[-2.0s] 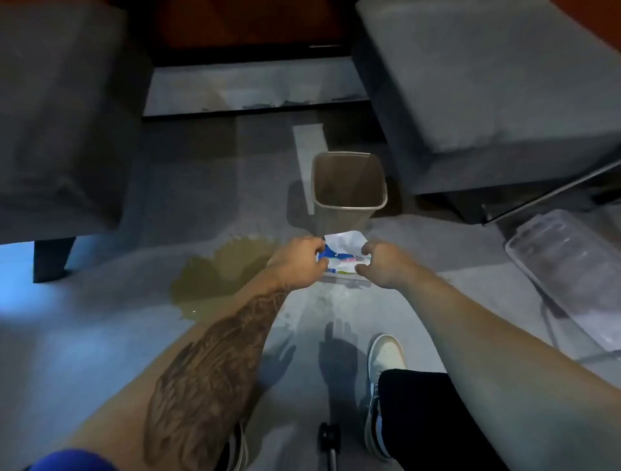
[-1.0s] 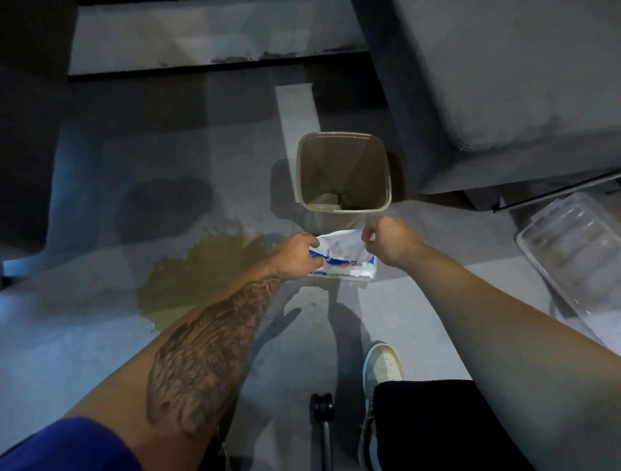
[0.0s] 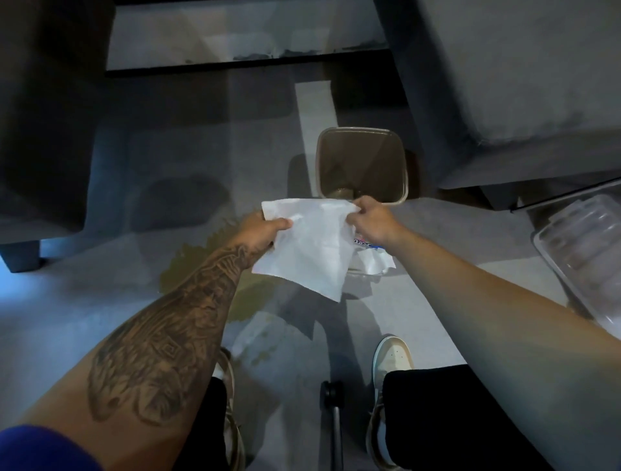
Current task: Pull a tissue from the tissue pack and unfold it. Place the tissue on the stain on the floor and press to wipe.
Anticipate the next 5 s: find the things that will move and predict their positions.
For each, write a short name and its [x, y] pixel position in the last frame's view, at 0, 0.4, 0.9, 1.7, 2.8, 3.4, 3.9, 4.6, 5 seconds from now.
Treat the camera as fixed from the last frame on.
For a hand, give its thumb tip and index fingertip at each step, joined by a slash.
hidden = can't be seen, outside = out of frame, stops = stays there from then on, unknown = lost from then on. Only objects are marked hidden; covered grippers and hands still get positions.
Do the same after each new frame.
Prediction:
white paper tissues: [309, 245] [288, 237] [257, 233] [200, 311] [212, 302] [242, 341] [240, 336] [251, 316] [248, 306]
left hand: [291, 222]/[288, 220] [268, 224]/[255, 228] [241, 230]/[238, 224] [161, 291]/[178, 292] [185, 294]/[192, 290] [220, 352]/[198, 339] [241, 381]/[239, 351] [244, 356]/[241, 322] [233, 339]/[223, 308]
right hand: [347, 218]/[347, 214] [348, 279]/[354, 272] [370, 225]/[368, 230] [202, 273]/[181, 257] [233, 301]/[236, 291] [270, 335]/[275, 328] [270, 323]/[271, 312] [266, 340]/[265, 315] [267, 326]/[263, 302]

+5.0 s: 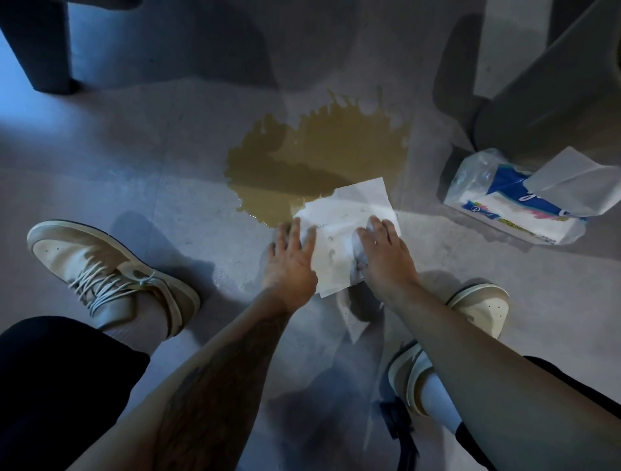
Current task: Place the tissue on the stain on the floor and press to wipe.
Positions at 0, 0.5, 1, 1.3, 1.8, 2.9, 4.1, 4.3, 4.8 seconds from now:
white paper tissues: [343, 231] [350, 227] [349, 224] [349, 224] [360, 227] [327, 229] [330, 202] [335, 201] [337, 204]
left hand: [314, 267]/[309, 223] [305, 286]/[259, 239] [309, 283]/[260, 238] stops
right hand: [359, 263]/[361, 231] [323, 255]/[346, 214] [333, 253]/[341, 219] [364, 237]/[358, 221] [375, 220]/[365, 207] [336, 222]/[330, 213] [337, 201]/[350, 197] [351, 185]/[354, 210] [354, 218]/[343, 199]

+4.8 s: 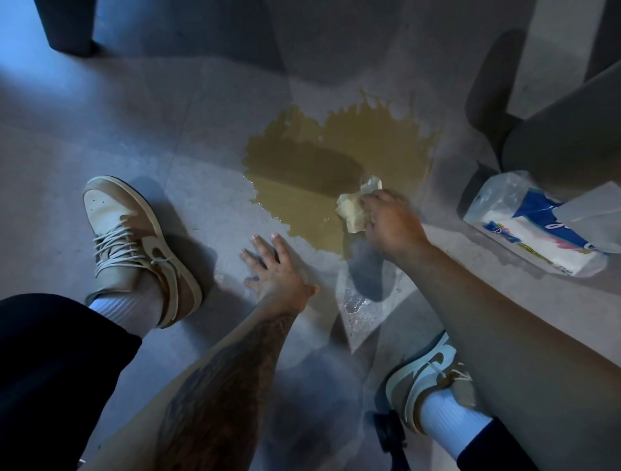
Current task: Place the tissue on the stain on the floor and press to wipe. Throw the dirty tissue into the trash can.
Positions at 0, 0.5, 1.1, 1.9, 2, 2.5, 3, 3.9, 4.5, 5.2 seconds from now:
white paper tissues: [355, 208] [346, 209] [373, 197] [385, 198] [367, 210] [329, 248] [332, 233] [483, 80] outside outside
white paper tissues: [594, 214] [594, 214] [594, 214] [594, 214] [594, 214] [594, 214] [594, 214] [594, 214] [594, 214] outside
left hand: [319, 285]/[271, 235] [318, 286]/[271, 235] [319, 285]/[271, 235] [318, 286]/[271, 236] [318, 285]/[271, 235] [317, 286]/[271, 235] [318, 284]/[272, 233] [516, 101]/[523, 64] outside [605, 211]/[595, 166]
right hand: [371, 224]/[362, 203] [356, 226]/[358, 209] [390, 210]/[391, 194] [398, 210]/[397, 199] [382, 224]/[378, 214] [347, 258]/[348, 247] [353, 238]/[350, 234] [557, 96]/[563, 83] outside outside

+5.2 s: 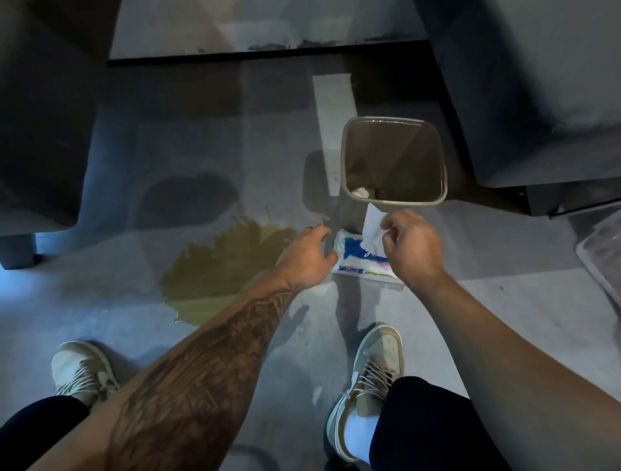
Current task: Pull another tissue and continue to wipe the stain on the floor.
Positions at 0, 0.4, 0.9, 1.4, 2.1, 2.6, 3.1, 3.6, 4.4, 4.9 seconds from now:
white paper tissues: [376, 230] [317, 224] [280, 283] [266, 299] [248, 299] [235, 339] [206, 307] [216, 303] [219, 301] [225, 301]
left hand: [339, 251]/[331, 229] [334, 238]/[328, 224] [256, 283]/[258, 283] [244, 302]/[246, 302] [156, 298]/[210, 295] [197, 343]/[205, 340] [166, 313]/[155, 309] [195, 340]/[175, 314] [207, 373]/[161, 342] [207, 375]/[161, 341]
right hand: [392, 232]/[384, 226] [342, 216]/[336, 216] [375, 270]/[374, 263] [370, 220]/[362, 216] [258, 280]/[253, 265] [242, 327]/[245, 325] [221, 301]/[221, 293] [228, 299]/[237, 273] [222, 323]/[206, 310] [217, 328]/[203, 302]

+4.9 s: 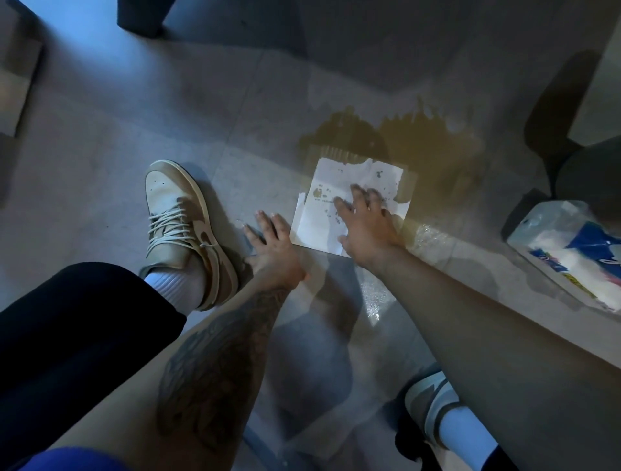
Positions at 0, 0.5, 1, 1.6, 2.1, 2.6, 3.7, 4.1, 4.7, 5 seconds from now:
white paper tissues: [352, 204] [356, 206] [357, 210] [351, 222] [368, 201] [358, 227] [365, 214] [339, 237] [362, 249] [405, 212]
right hand: [343, 234]/[340, 196] [337, 233]/[345, 194] [354, 235]/[352, 202] [376, 227]/[362, 211] [376, 208]/[381, 202] [370, 252]/[364, 232] [378, 229]/[377, 220] [354, 260]/[346, 241] [377, 266]/[372, 256] [419, 232]/[420, 224]

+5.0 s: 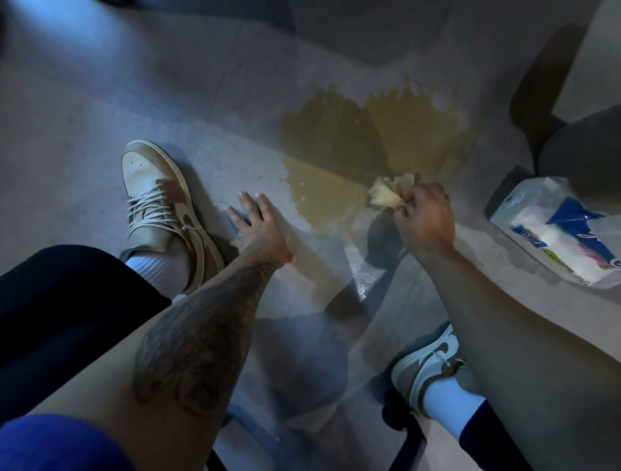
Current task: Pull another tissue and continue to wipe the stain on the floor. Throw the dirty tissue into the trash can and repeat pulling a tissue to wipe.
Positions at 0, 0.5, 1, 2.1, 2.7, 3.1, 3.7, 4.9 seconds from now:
white paper tissues: [390, 191] [361, 206] [442, 147] outside outside hidden hidden hidden
white paper tissue: hidden outside outside outside [612, 218] outside [513, 196] [427, 219]
left hand: [294, 258]/[256, 194] [286, 244]/[255, 193] [447, 155]/[449, 121] outside outside outside outside/[595, 184] [542, 258]/[484, 263]
right hand: [403, 211]/[404, 203] [373, 221]/[371, 210] [471, 161]/[461, 145] outside outside outside outside unknown

